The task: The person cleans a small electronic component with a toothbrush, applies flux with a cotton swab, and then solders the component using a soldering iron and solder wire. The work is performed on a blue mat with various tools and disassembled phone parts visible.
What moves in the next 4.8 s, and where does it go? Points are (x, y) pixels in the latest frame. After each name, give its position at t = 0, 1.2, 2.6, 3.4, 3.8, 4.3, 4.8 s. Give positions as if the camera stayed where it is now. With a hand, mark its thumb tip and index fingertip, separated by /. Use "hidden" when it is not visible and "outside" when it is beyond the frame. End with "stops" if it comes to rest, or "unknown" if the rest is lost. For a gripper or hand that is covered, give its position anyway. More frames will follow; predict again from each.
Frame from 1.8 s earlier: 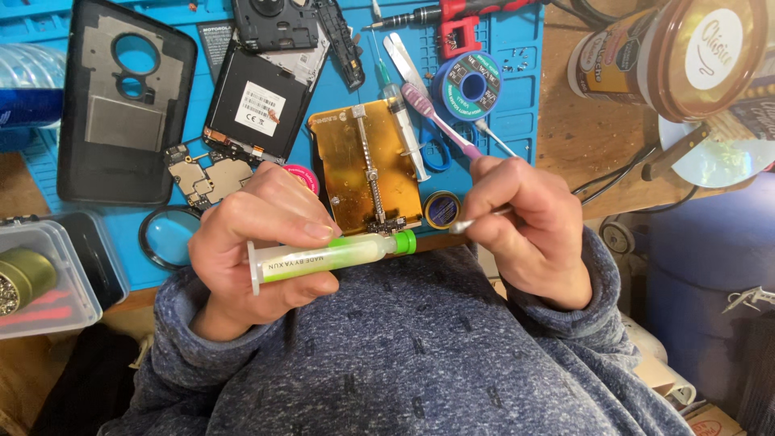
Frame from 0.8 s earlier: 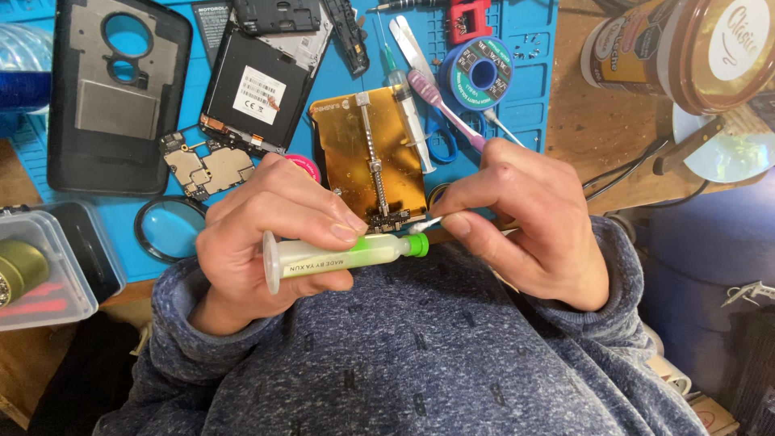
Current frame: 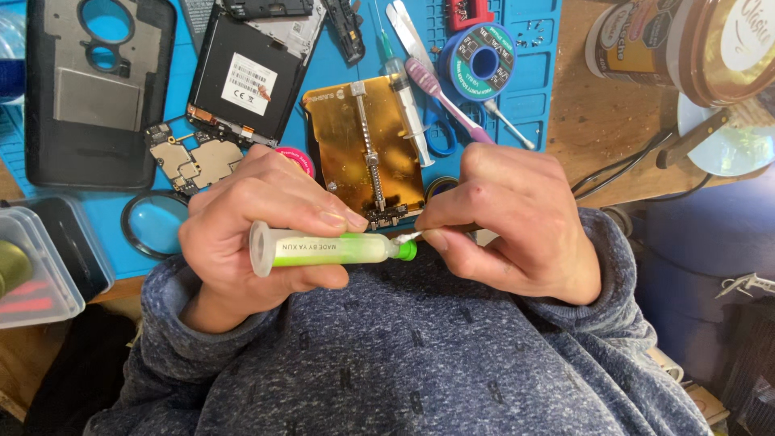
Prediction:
green-capped flux syringe: (329, 248) (316, 233) (284, 231) stops
white cotton swab: (421, 233) (418, 234) (444, 210) (438, 212) (428, 212) stops
left hand: (352, 281)/(331, 226) (341, 259)/(305, 208) (307, 251)/(268, 204) (311, 255)/(275, 202) stops
right hand: (433, 226)/(429, 225) (423, 235)/(418, 234) (434, 210)/(441, 211) (431, 207)/(438, 211) (426, 208)/(432, 215) (430, 212)/(438, 213) (424, 210)/(432, 214)

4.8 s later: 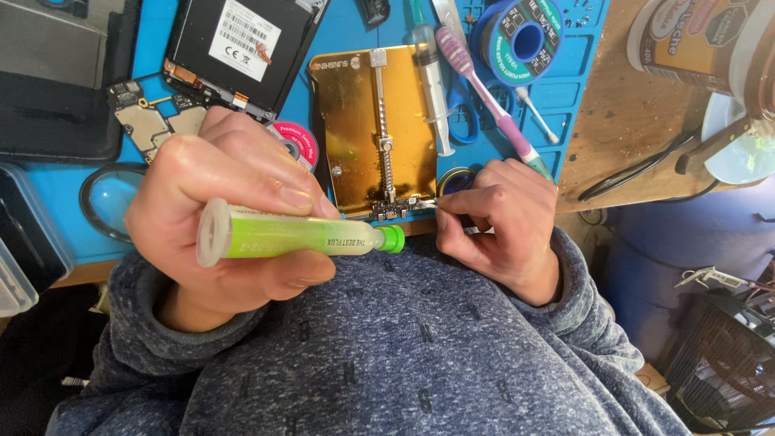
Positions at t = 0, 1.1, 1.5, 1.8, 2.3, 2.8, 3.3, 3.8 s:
green-capped flux syringe: (300, 235) (299, 235) (300, 235) (300, 235) (300, 234) (311, 227) (323, 235) (328, 249)
white cotton swab: (441, 206) (445, 208) (442, 206) (442, 209) (445, 210) (494, 216) (478, 236) (459, 244)
left hand: (330, 263)/(286, 198) (326, 262)/(286, 195) (330, 263)/(286, 196) (332, 261)/(284, 196) (330, 261)/(282, 195) (333, 255)/(295, 192) (346, 259)/(307, 205) (353, 285)/(325, 217)
right hand: (439, 204)/(445, 207) (442, 208)/(452, 208) (439, 202)/(446, 208) (438, 203)/(444, 211) (443, 208)/(451, 211) (492, 218)/(503, 209) (486, 241)/(499, 219) (459, 247)/(469, 227)

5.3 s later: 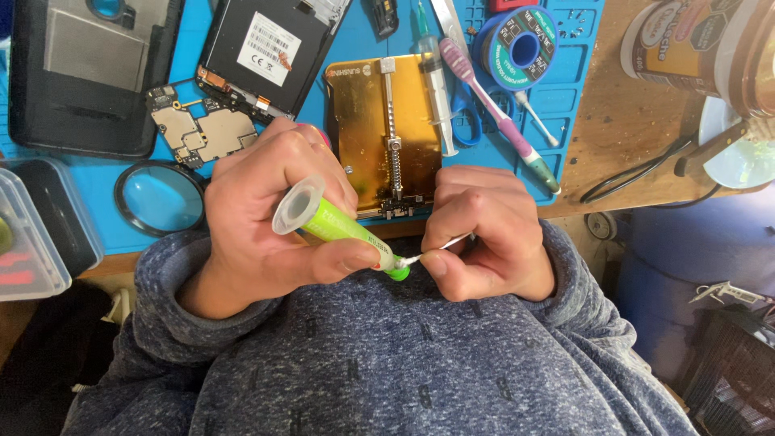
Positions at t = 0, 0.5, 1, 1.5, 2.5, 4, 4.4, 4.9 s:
green-capped flux syringe: (343, 230) (338, 230) (338, 234) (339, 232) (327, 225) stops
white cotton swab: (434, 251) (455, 239) (432, 247) (428, 248) (481, 212) (454, 204) stops
left hand: (378, 254)/(336, 221) (370, 252)/(333, 221) (373, 254)/(333, 227) (380, 246)/(331, 224) (367, 234)/(318, 213) (368, 239)/(312, 218) stops
right hand: (426, 253)/(434, 246) (453, 239)/(455, 234) (419, 250)/(431, 241) (415, 252)/(426, 246) (478, 215)/(485, 206) (450, 201)/(466, 203) stops

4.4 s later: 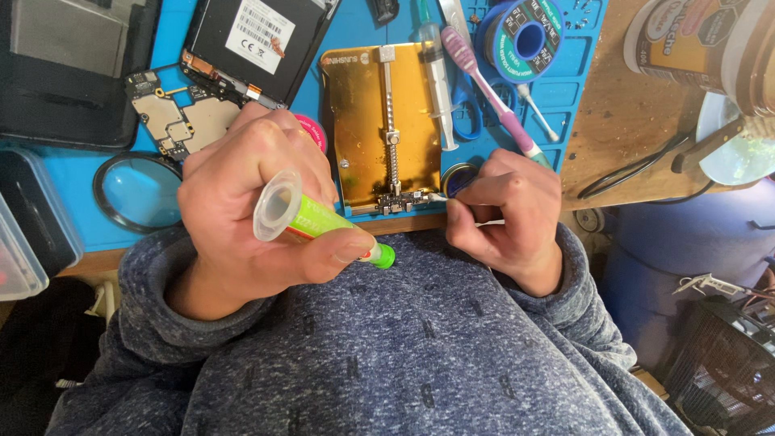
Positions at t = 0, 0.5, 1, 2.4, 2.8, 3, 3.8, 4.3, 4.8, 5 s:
green-capped flux syringe: (323, 225) (322, 226) (326, 218) (364, 175) (358, 173) (362, 176) (364, 190) (360, 191) (386, 196) (377, 208)
white cotton swab: (455, 201) (454, 201) (541, 201) (579, 106) (589, 108) (585, 106) (671, 60) (548, 35) stops
left hand: (372, 243)/(303, 218) (371, 243)/(305, 218) (354, 237)/(318, 192) (363, 198)/(317, 167) (358, 198)/(309, 163) (362, 196)/(317, 168) (374, 208)/(339, 184) (374, 213)/(331, 187) (401, 213)/(346, 212) (388, 235)/(321, 242)
right hand: (450, 192)/(467, 199) (451, 196)/(467, 201) (565, 204)/(561, 208) (581, 134)/(584, 123) (584, 141)/(588, 134) (574, 137)/(580, 142) (596, 66)/(605, 70) (537, 51)/(552, 34) (477, 205)/(499, 201) (385, 241)/(408, 191)

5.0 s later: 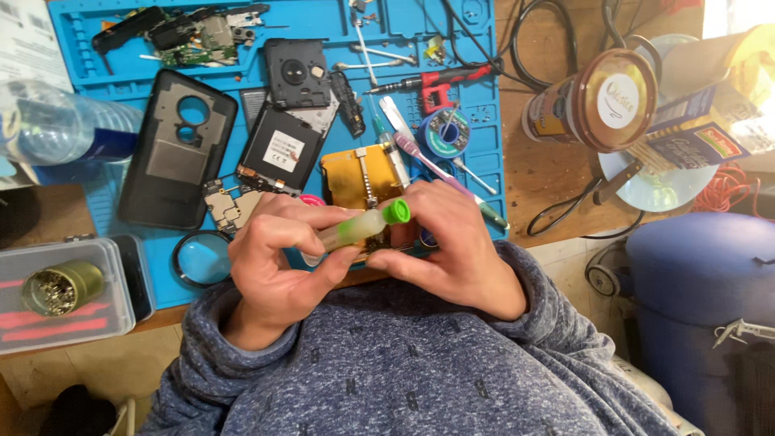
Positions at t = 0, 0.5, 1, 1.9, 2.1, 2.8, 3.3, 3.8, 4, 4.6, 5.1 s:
green-capped flux syringe: (354, 229) (397, 263) (415, 241) (382, 261) (383, 264) (374, 260) (373, 263) (363, 253) (353, 241) (451, 115) (437, 58)
left hand: (362, 245)/(321, 253) (397, 269)/(363, 274) (421, 291)/(385, 225) (422, 313)/(337, 233) (422, 319)/(339, 228) (416, 315)/(319, 222) (414, 322)/(332, 230) (416, 309)/(316, 229) (394, 286)/(297, 237) (381, 281)/(339, 178) (376, 284)/(366, 229)
right hand: (366, 260)/(378, 224) (396, 275)/(395, 247) (418, 246)/(422, 222) (389, 260)/(395, 247) (388, 263)/(394, 250) (400, 288)/(396, 273) (413, 273)/(397, 273) (406, 262)/(425, 277) (382, 285)/(391, 255) (464, 154)/(484, 142) (457, 80)/(482, 62)

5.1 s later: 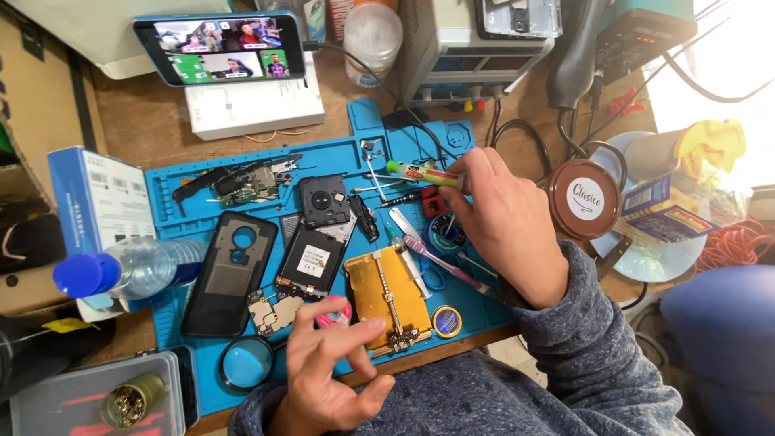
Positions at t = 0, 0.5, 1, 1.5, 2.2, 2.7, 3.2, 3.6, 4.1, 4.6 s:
soldering iron with teal grip: hidden hidden hidden hidden hidden hidden hidden hidden (534, 336) (588, 363)
left hand: (391, 375)/(379, 324) (389, 345)/(390, 348) (373, 349)/(379, 349) (365, 332)/(367, 327) (365, 343)/(373, 331) (344, 331)/(350, 330) (295, 355)/(320, 359) (339, 344)/(344, 344) (353, 345)/(361, 335) (375, 352)/(374, 341)
right hand: (444, 191)/(462, 177) (475, 259)/(495, 261) (729, 335)/(662, 341) (620, 305)/(621, 319) (575, 274)/(591, 234) (566, 350)/(559, 360) (515, 314)/(523, 319) (507, 315)/(511, 321) (528, 335)/(531, 330) (577, 368)/(580, 363)

